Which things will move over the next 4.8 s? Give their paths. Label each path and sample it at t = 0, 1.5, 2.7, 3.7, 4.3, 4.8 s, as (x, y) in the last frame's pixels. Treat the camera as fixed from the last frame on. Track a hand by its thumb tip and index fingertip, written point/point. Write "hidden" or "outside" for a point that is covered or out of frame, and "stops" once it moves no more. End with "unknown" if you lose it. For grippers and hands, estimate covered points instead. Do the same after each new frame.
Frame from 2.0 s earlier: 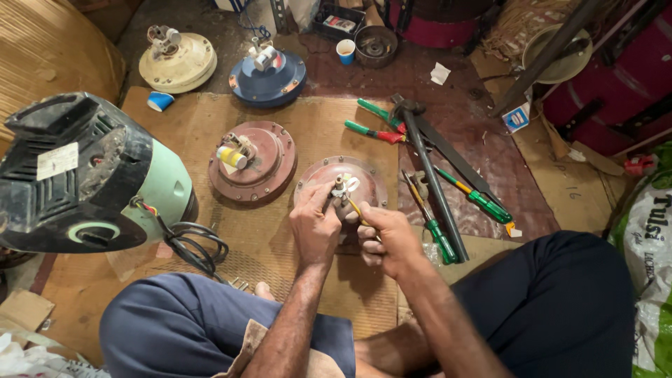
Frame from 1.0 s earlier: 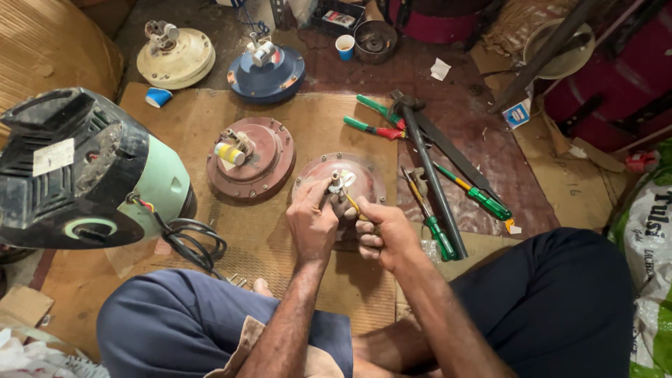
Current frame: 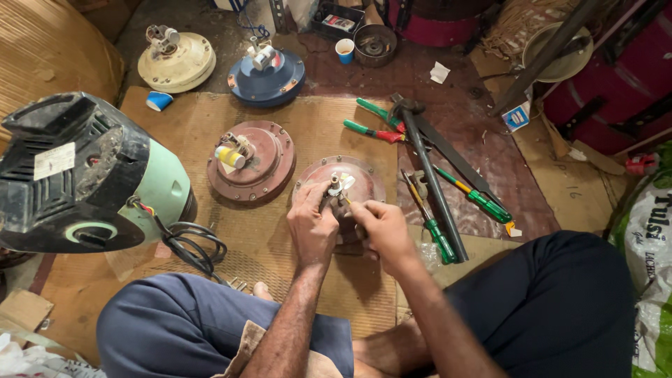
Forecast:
yellow screwdriver: (357, 215) (358, 265) (360, 279) stops
left hand: (325, 204)/(327, 181) (312, 197)/(315, 175) (339, 191)/(335, 183) (332, 192)/(327, 189) (334, 187)/(326, 187) (342, 192)/(337, 193)
right hand: (358, 204)/(356, 211) (351, 269)/(355, 260) (351, 181)/(346, 170) stops

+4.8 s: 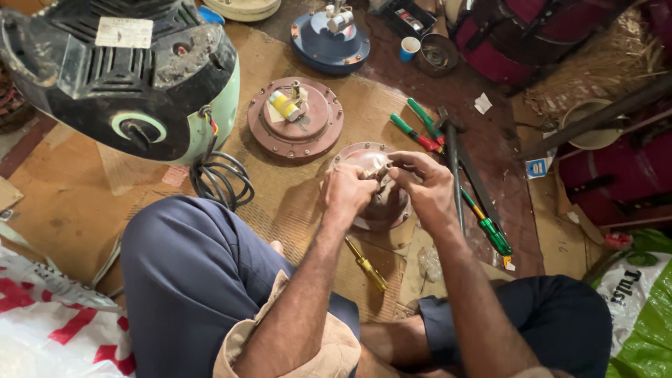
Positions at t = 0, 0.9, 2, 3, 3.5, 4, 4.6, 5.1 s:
left hand: (381, 180)/(374, 179) (373, 182)/(367, 183) (376, 178)/(370, 181) (374, 188)/(359, 191) (368, 183)/(373, 185) (371, 183)/(368, 183) (355, 186)/(351, 175) (379, 171)/(375, 156)
right hand: (395, 173)/(394, 160) (375, 202)/(379, 204) (372, 206)/(374, 198) (382, 190)/(386, 191) (383, 188)/(388, 185) (384, 181)/(391, 179) (399, 195)/(403, 191) (369, 275)/(376, 267)

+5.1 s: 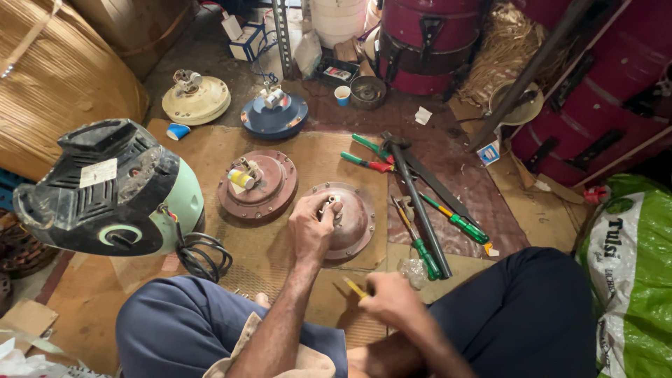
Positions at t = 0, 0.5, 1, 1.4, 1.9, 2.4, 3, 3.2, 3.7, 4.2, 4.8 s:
reddish-brown ceiling fan motor with white connector: (336, 220) (335, 221) (361, 273) (371, 270) stops
yellow screwdriver: (359, 291) (383, 242) (425, 272) (398, 251) (392, 252) (394, 254) (393, 256) (393, 255) (390, 250) stops
left hand: (335, 204)/(329, 193) (328, 207)/(328, 195) (343, 229)/(341, 232) (353, 228)/(352, 228) stops
right hand: (365, 300)/(371, 291) (365, 234)/(363, 242) (404, 271)/(403, 282) (404, 259)/(404, 239) (399, 258)/(395, 242) (404, 257)/(402, 241) (399, 257)/(396, 246) (401, 258)/(395, 244) (390, 247)/(395, 238) (389, 252)/(386, 240) (387, 252)/(387, 239)

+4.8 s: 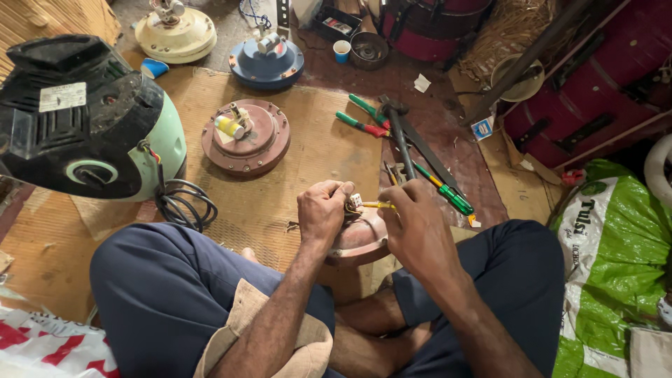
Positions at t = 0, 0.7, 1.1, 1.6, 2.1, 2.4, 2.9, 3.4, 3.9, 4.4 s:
yellow screwdriver: (386, 206) (383, 207) (384, 208) (385, 210) (379, 209) (378, 208) (382, 208) (379, 205) stops

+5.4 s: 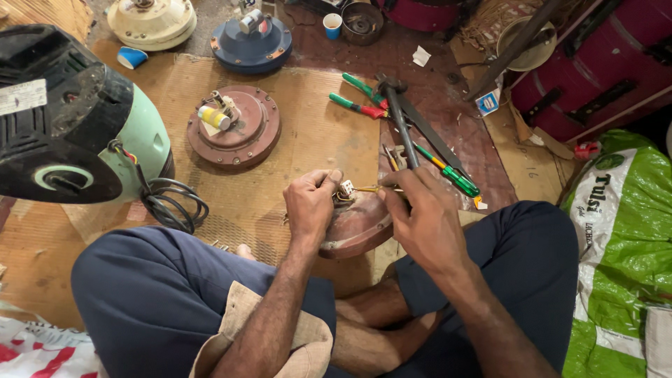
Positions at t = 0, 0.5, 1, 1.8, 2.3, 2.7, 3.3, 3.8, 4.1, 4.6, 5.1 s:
right hand: (383, 191)/(388, 181) (381, 189)/(386, 182) (380, 194)/(381, 185) (380, 197)/(373, 186) (375, 193)/(379, 176) (375, 198)/(374, 185) (378, 193)/(379, 183) (377, 192)/(377, 180) (372, 194)/(378, 176) (378, 197)/(371, 180) (382, 196)/(390, 181)

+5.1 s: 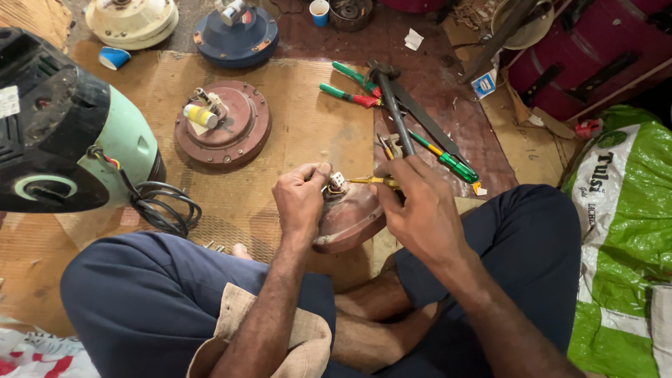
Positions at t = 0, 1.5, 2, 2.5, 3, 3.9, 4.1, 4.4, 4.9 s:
yellow screwdriver: (374, 181) (366, 177) (365, 178) (360, 181) (362, 176) stops
right hand: (376, 187)/(383, 171) (372, 184)/(370, 169) (369, 185)/(368, 170) (366, 190)/(363, 173) (362, 182)/(365, 163) (367, 183)/(362, 169) (364, 178)/(370, 165) (369, 182)/(358, 169) (363, 184)/(365, 166)

